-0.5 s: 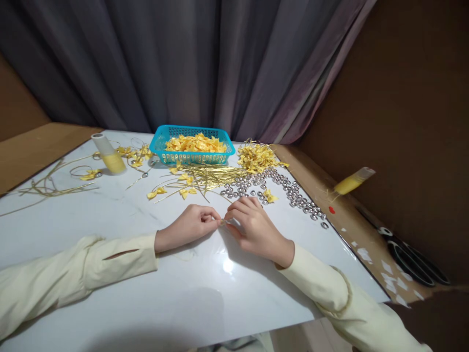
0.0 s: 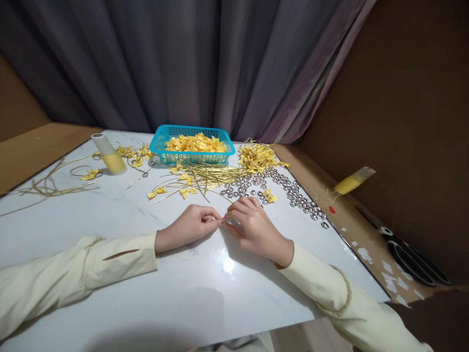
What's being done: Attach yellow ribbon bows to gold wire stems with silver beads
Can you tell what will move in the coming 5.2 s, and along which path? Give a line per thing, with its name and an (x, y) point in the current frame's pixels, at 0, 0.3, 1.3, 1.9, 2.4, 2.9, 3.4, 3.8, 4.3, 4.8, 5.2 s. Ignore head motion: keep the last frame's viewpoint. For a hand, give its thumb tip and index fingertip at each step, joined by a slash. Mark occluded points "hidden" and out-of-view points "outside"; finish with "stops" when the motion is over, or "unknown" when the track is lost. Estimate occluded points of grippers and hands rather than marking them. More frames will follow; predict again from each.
right hand: (226, 223)/(225, 223) (228, 224)/(224, 225) (227, 222)/(226, 226) (226, 224)/(225, 227) (227, 226)/(228, 229) (226, 226)/(228, 232) (227, 226)/(228, 232) (229, 226)/(231, 229) stops

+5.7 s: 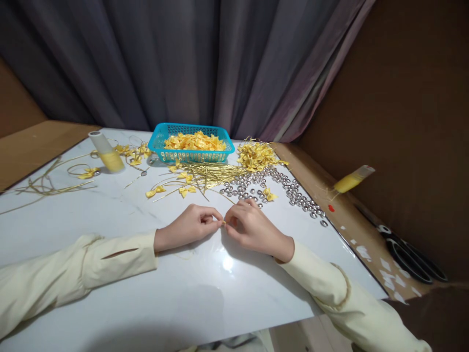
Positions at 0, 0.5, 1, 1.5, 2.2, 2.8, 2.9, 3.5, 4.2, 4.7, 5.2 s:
left hand: (222, 223)/(222, 229) (222, 222)/(221, 229) (222, 224)/(221, 230) (220, 224)/(220, 231) (222, 223)/(221, 230) (225, 218)/(224, 229) (225, 219)/(224, 230) (228, 222)/(224, 226) (224, 218)/(214, 233) (224, 217)/(213, 232) (223, 215)/(212, 229)
right hand: (226, 225)/(227, 227) (228, 225)/(231, 228) (227, 225)/(229, 228) (227, 225)/(227, 230) (226, 223)/(231, 230) (233, 219)/(237, 227) (234, 218)/(238, 226) (233, 219)/(234, 227) (235, 219)/(236, 229) (220, 228)/(224, 222) (224, 223)/(226, 228)

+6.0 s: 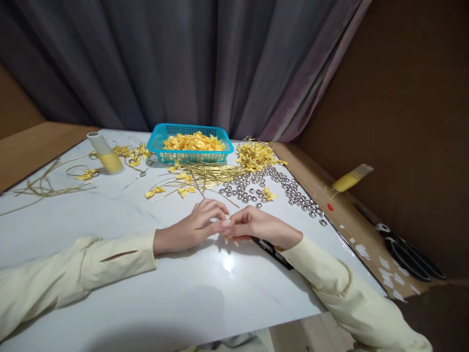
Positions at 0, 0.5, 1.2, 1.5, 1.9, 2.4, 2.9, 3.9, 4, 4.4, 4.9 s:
thin gold wire strand: (224, 228) (224, 229) (227, 224) (228, 223) (228, 216) (226, 216) (222, 217) (224, 218) stops
left hand: (228, 222)/(226, 230) (226, 224)/(214, 238) (228, 218)/(230, 216) (231, 223)/(224, 232) (222, 211)/(223, 218) (226, 216)/(232, 219) (226, 222)/(226, 230) (226, 218)/(224, 230) (226, 218)/(224, 229) (227, 220)/(227, 227) (225, 218)/(225, 224)
right hand: (222, 232)/(225, 242) (224, 236)/(228, 246) (224, 234)/(235, 244) (232, 221)/(239, 229) (236, 217)/(233, 222) (233, 218)/(232, 224) (224, 216)/(226, 225) (230, 220)/(223, 222) (229, 220)/(223, 225) (231, 221)/(225, 228) (234, 221)/(229, 225)

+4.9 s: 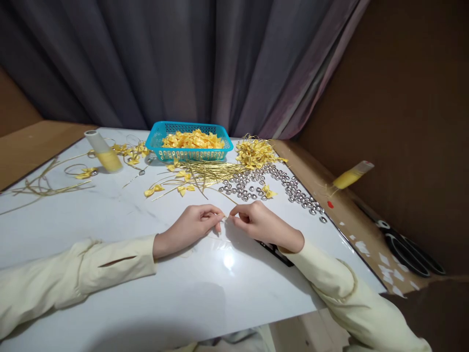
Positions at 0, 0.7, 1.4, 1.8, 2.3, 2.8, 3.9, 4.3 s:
left hand: (225, 216)/(225, 222) (225, 216)/(225, 225) (226, 214)/(222, 227) (225, 215)/(224, 224) (224, 225)/(225, 218) (225, 225)/(222, 224) (220, 225)/(223, 220) (222, 220)/(223, 225)

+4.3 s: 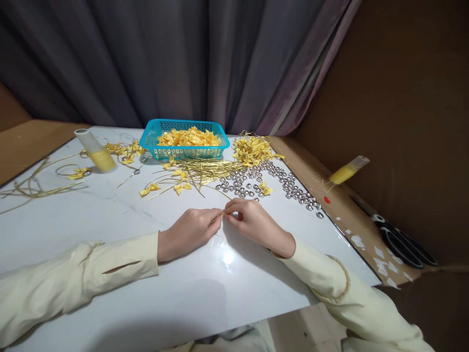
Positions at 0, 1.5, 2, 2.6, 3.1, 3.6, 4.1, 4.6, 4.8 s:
right hand: (230, 216)/(221, 220) (229, 213)/(226, 214) (230, 212)/(225, 218) (229, 215)/(225, 220) (231, 210)/(227, 208) (234, 212)/(226, 212) stops

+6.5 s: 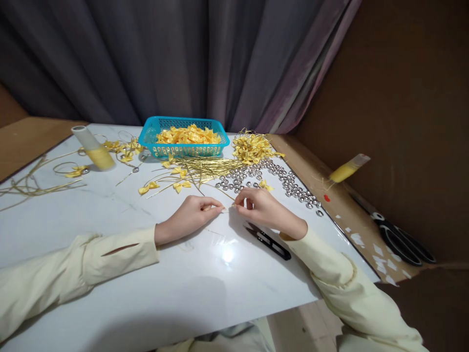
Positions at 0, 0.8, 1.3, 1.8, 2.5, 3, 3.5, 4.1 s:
black thread snips: (268, 242) (268, 242) (268, 242) (268, 242) (268, 242) (268, 242) (260, 238) (251, 265)
left hand: (223, 208)/(225, 212) (223, 208)/(224, 212) (222, 208)/(224, 212) (222, 207)/(224, 211) (227, 210)/(227, 212) (228, 213)/(227, 223) (225, 216)/(226, 223) (224, 223)/(224, 232)
right hand: (240, 207)/(236, 210) (238, 209)/(231, 213) (238, 207)/(228, 212) (236, 210)/(227, 205) (242, 205)/(234, 212) (237, 199)/(227, 201) (262, 243)/(260, 229) (263, 235)/(263, 243)

